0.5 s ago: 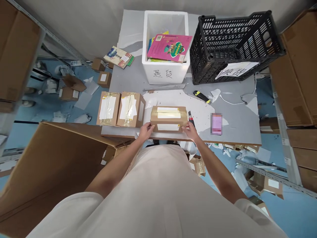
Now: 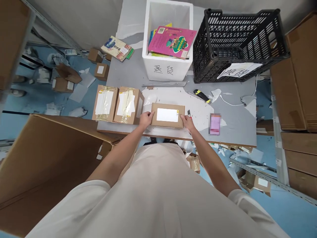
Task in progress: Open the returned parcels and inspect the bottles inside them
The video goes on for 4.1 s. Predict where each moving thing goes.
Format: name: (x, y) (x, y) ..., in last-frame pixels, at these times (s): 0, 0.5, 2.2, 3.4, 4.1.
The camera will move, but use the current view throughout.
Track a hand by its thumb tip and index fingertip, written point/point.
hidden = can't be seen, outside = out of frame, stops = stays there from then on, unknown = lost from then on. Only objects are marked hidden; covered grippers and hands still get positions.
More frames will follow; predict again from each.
red and black utility knife: (189, 114) (189, 114) hidden (159, 106) (169, 110)
left hand: (154, 112)/(152, 118) (150, 126)/(150, 119) (163, 122)/(165, 117) (161, 121)/(165, 120) (164, 122)/(168, 121)
right hand: (180, 115)/(181, 119) (181, 128)/(183, 121) unknown

